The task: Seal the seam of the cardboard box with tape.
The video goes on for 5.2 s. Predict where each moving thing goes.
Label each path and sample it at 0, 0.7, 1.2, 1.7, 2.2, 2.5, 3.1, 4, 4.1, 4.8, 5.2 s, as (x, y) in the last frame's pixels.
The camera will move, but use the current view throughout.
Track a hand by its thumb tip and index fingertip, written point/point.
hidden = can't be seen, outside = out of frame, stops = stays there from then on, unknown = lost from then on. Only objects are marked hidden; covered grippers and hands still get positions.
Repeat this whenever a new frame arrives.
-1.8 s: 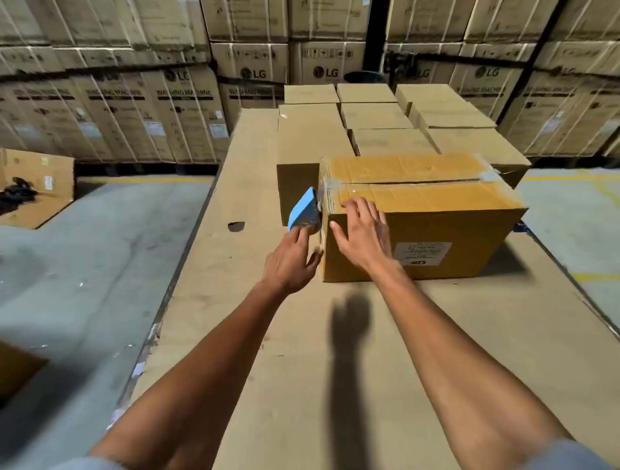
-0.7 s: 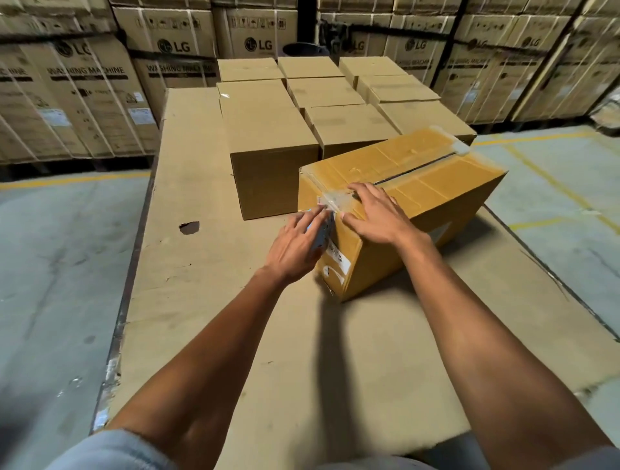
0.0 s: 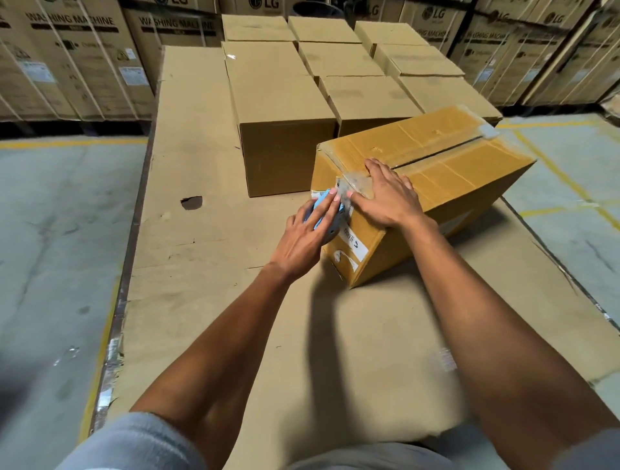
blue tape cutter with tape roll: (326, 213) (332, 208) (333, 205) (331, 205) (331, 203) (334, 204) (326, 268) (322, 217) (323, 215) (288, 246) (275, 265)
left hand: (314, 239)/(334, 196) (321, 229)/(339, 197) (332, 231)/(338, 196) (322, 230)/(337, 196) (328, 224)/(341, 195) (332, 226)/(338, 195) (311, 283)/(322, 257) (316, 233)/(319, 205) (315, 232)/(319, 203) (281, 227)/(287, 221) (267, 231)/(272, 235)
right hand: (348, 191)/(369, 157) (347, 198)/(363, 159) (347, 199)/(359, 159) (349, 199)/(352, 159) (348, 199)/(351, 162) (349, 201)/(341, 171) (345, 208)/(337, 180) (338, 177)/(358, 157) (338, 180)/(356, 157) (297, 236)/(304, 194) (278, 242)/(281, 239)

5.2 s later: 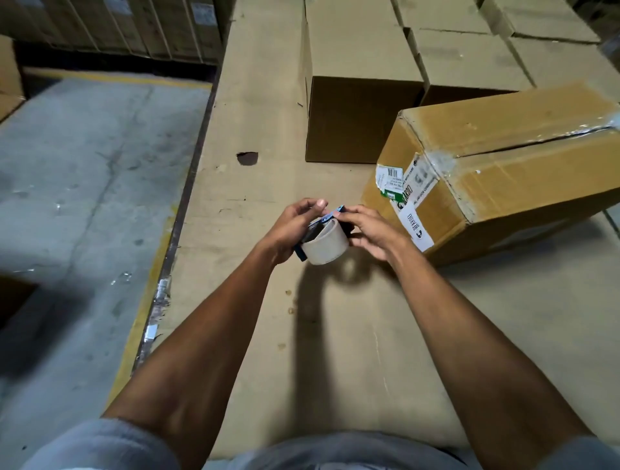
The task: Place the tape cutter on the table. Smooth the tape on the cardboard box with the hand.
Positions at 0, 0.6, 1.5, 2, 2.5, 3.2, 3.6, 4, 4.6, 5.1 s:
blue tape cutter with tape roll: (324, 239) (320, 239) (309, 241) stops
left hand: (324, 203)/(328, 208) (323, 248)/(322, 225) (414, 181)/(399, 152) (426, 164)/(397, 173) (421, 163)/(401, 175) (422, 153)/(408, 172) (418, 157)/(407, 175) (413, 166)/(406, 178) (424, 153)/(414, 176) (417, 156)/(410, 177)
right hand: (333, 217)/(337, 214) (340, 238)/(332, 238) (418, 141)/(428, 112) (445, 156)/(461, 131) (442, 148)/(462, 130) (439, 145)/(463, 129) (440, 145)/(461, 127) (443, 148)/(456, 129) (436, 145)/(456, 128) (453, 149)/(464, 128)

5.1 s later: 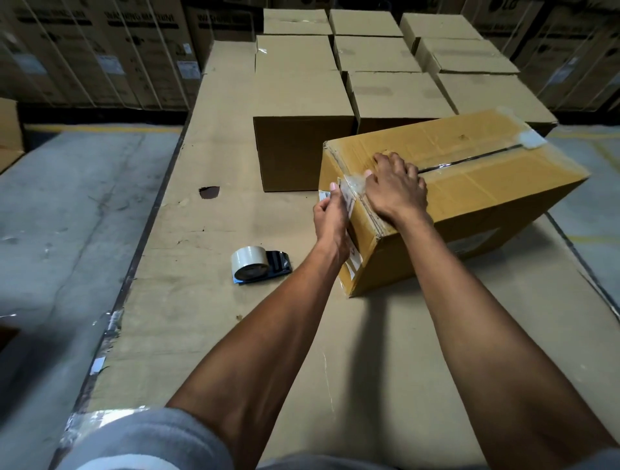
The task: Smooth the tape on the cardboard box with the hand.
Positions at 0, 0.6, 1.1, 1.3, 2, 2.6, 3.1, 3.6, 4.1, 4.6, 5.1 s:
left hand: (340, 179)/(343, 199) (346, 186)/(345, 198) (354, 187)/(340, 198) (350, 198)/(341, 203) (348, 183)/(345, 198) (341, 177)/(340, 192) (321, 196)/(323, 182) (261, 239)/(261, 218) (265, 277)/(276, 251) (262, 272)/(276, 262) (260, 274)/(272, 267)
right hand: (367, 171)/(380, 152) (359, 179)/(383, 158) (358, 183)/(388, 160) (364, 186)/(381, 160) (351, 176)/(385, 159) (360, 173)/(380, 157) (365, 169)/(370, 157) (295, 242)/(289, 225) (294, 269)/(293, 247) (285, 273)/(283, 257) (283, 265)/(284, 265)

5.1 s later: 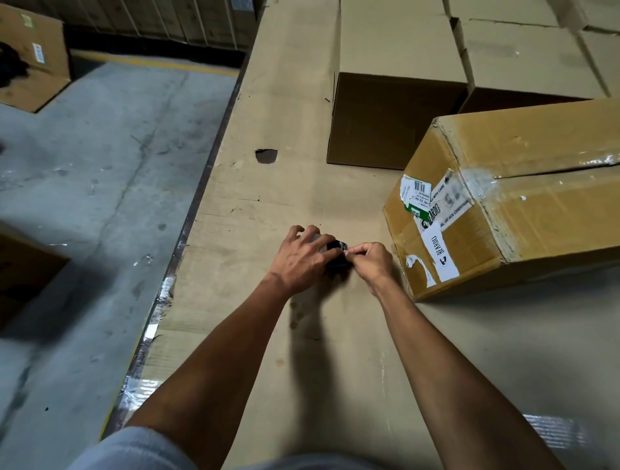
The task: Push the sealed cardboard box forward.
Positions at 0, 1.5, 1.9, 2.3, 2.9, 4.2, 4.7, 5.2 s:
yellow-brown cardboard box with labels: (526, 194) (526, 194) (526, 194) (526, 194) (526, 194) (526, 194) (526, 194) (506, 188)
blue tape cutter with tape roll: (328, 257) (327, 248) (329, 246) (329, 247) (327, 247) (325, 233) (309, 223) (309, 223)
left hand: (323, 264)/(333, 256) (316, 268)/(337, 243) (318, 264)/(339, 245) (316, 262)/(332, 243) (315, 262)/(338, 244) (321, 241)/(336, 227) (411, 206)/(402, 184) (549, 276)/(575, 217)
right hand: (345, 255)/(346, 254) (354, 235)/(353, 236) (356, 232)/(356, 233) (362, 234)/(359, 232) (361, 232)/(359, 233) (363, 231)/(362, 222) (444, 185)/(436, 162) (604, 258)/outside

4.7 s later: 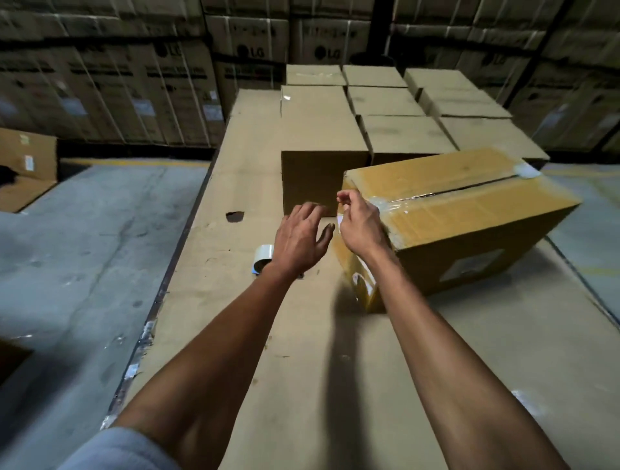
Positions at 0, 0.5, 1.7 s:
yellow-brown cardboard box with labels: (449, 223) (430, 222) (400, 207)
left hand: (331, 224)/(325, 212) (426, 256)/(428, 216) (389, 230)/(403, 186)
right hand: (349, 207)/(342, 194) (461, 242)/(462, 198) (456, 218)/(459, 187)

